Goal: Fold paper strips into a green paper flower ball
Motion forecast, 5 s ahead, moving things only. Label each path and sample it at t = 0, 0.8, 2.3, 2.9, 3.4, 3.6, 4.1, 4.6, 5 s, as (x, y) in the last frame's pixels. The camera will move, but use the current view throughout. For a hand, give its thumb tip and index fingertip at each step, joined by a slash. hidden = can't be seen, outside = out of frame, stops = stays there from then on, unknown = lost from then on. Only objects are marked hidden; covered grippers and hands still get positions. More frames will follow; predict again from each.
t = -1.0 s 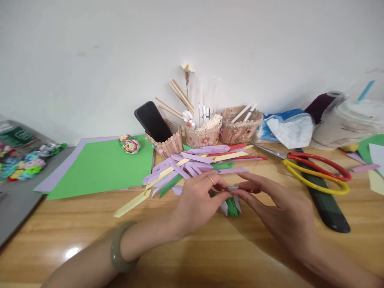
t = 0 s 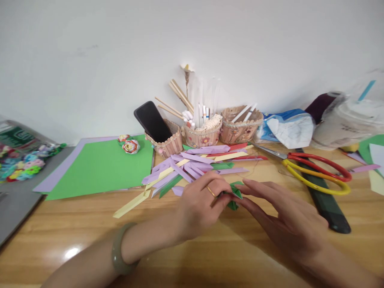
green and white paper flower ball: (233, 194) (237, 199) (238, 220) (231, 214) (234, 209) (234, 203) (233, 192) (227, 190) (227, 191)
left hand: (231, 193)/(234, 196) (233, 200)/(236, 210) (232, 199)/(226, 195) (225, 196)/(223, 191) (230, 194)/(223, 189) (218, 166)/(227, 176) (250, 237)/(242, 169) (239, 202)/(240, 175) (241, 203)/(239, 175)
right hand: (242, 195)/(237, 183) (242, 194)/(241, 177) (231, 194)/(234, 201) (225, 193)/(230, 198) (232, 189)/(231, 194) (241, 187)/(238, 188) (248, 185)/(244, 184) (243, 179)/(247, 196) (238, 183)/(245, 199)

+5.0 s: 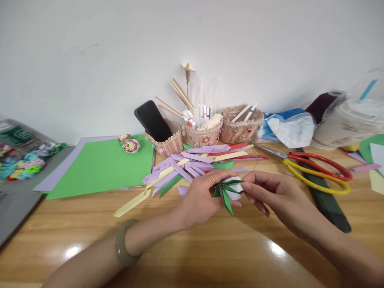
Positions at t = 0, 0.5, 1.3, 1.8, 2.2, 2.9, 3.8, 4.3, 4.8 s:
green and white paper flower ball: (228, 190) (228, 189) (228, 191) (228, 193) (228, 195) (234, 200) (233, 191) (229, 190) (234, 193)
left hand: (242, 202)/(239, 175) (246, 205)/(237, 174) (243, 208)/(242, 184) (229, 201)/(236, 185) (230, 206)/(241, 190) (231, 197)/(243, 187) (233, 192)/(234, 178) (235, 200)/(238, 181) (228, 199)/(238, 200)
right hand: (239, 183)/(245, 198) (240, 184)/(247, 200) (241, 188)/(244, 200) (241, 200)/(236, 197) (248, 191)/(251, 206) (257, 194)/(257, 201) (258, 221)/(239, 208) (255, 197)/(246, 195) (244, 196)/(247, 208)

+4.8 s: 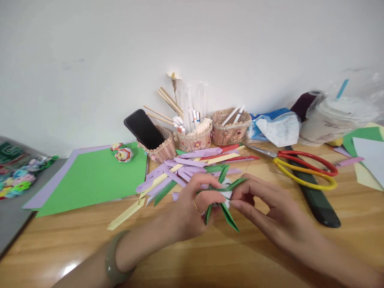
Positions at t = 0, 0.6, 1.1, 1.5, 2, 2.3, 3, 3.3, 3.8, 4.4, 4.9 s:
green and white paper flower ball: (223, 196) (224, 196) (223, 197) (220, 195) (228, 208) (228, 208) (227, 211) (224, 213) (223, 214) (222, 209) (225, 210)
left hand: (218, 203)/(226, 204) (220, 206)/(226, 208) (223, 208)/(225, 209) (215, 187)/(219, 188) (225, 190)/(221, 193) (221, 189)/(226, 194) (224, 192)/(218, 192) (224, 191)/(217, 188) (222, 195)/(214, 194) (220, 190)/(212, 189) (219, 192)/(215, 194)
right hand: (233, 199)/(236, 211) (235, 198)/(241, 214) (233, 196)/(239, 211) (239, 204)/(233, 200) (232, 198)/(219, 187) (225, 189)/(223, 190) (224, 193)/(231, 195) (223, 194)/(232, 194) (225, 195)/(230, 200) (225, 195)/(226, 203) (228, 193)/(231, 205)

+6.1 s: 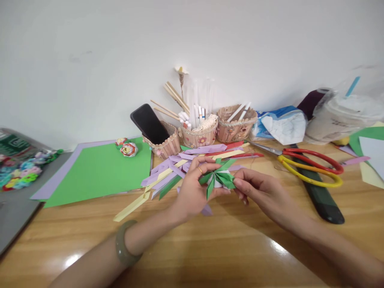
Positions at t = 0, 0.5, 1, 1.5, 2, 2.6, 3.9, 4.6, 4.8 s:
green and white paper flower ball: (218, 178) (218, 179) (224, 174) (238, 190) (233, 197) (235, 209) (227, 201) (236, 198) (223, 179)
left hand: (233, 191)/(223, 169) (232, 192)/(221, 169) (223, 176)/(222, 160) (225, 177)/(234, 177) (230, 187)/(233, 180) (232, 192)/(223, 186) (227, 188)/(219, 184) (237, 198)/(238, 182) (234, 193)/(229, 166)
right hand: (232, 180)/(240, 195) (230, 179)/(239, 196) (247, 167)/(246, 178) (239, 173)/(231, 174) (236, 183)/(227, 179) (231, 191)/(233, 190) (226, 185)/(225, 187) (241, 184)/(238, 191) (248, 178)/(242, 175)

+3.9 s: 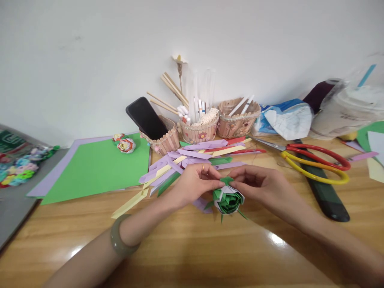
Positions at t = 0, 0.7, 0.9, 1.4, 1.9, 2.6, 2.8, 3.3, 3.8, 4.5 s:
green and white paper flower ball: (228, 198) (237, 196) (224, 176) (220, 173) (221, 174) (231, 178) (238, 188) (236, 196) (234, 202) (228, 205)
left hand: (228, 186)/(219, 181) (238, 196)/(240, 179) (235, 190)/(230, 162) (235, 190)/(222, 163) (234, 190)/(219, 163) (233, 193)/(232, 164) (234, 193)/(239, 172) (232, 182)/(238, 181) (234, 185)/(223, 181) (235, 187)/(223, 181)
right hand: (227, 182)/(226, 184) (243, 181)/(240, 188) (251, 175)/(244, 172) (234, 176)/(239, 188) (234, 175)/(237, 186) (248, 163)/(240, 159) (241, 170)/(240, 178) (235, 178)/(230, 176) (231, 184)/(232, 186) (231, 185)/(231, 188)

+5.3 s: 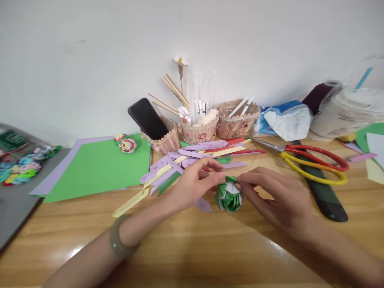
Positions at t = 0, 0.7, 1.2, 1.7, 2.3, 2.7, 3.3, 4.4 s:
green and white paper flower ball: (229, 196) (220, 179) (221, 183) (220, 181) (220, 182) (226, 180) (232, 194) (233, 207)
left hand: (227, 175)/(224, 172) (232, 191)/(228, 170) (230, 196)/(227, 176) (224, 189)/(223, 174) (231, 194)/(223, 175) (232, 202)/(220, 153) (226, 176)/(230, 174) (235, 189)/(224, 180)
right hand: (241, 183)/(235, 189) (233, 176)/(241, 195) (231, 178)/(239, 193) (231, 177)/(240, 192) (229, 179)/(238, 193) (245, 161)/(255, 180) (234, 177)/(229, 175) (230, 186)/(233, 184)

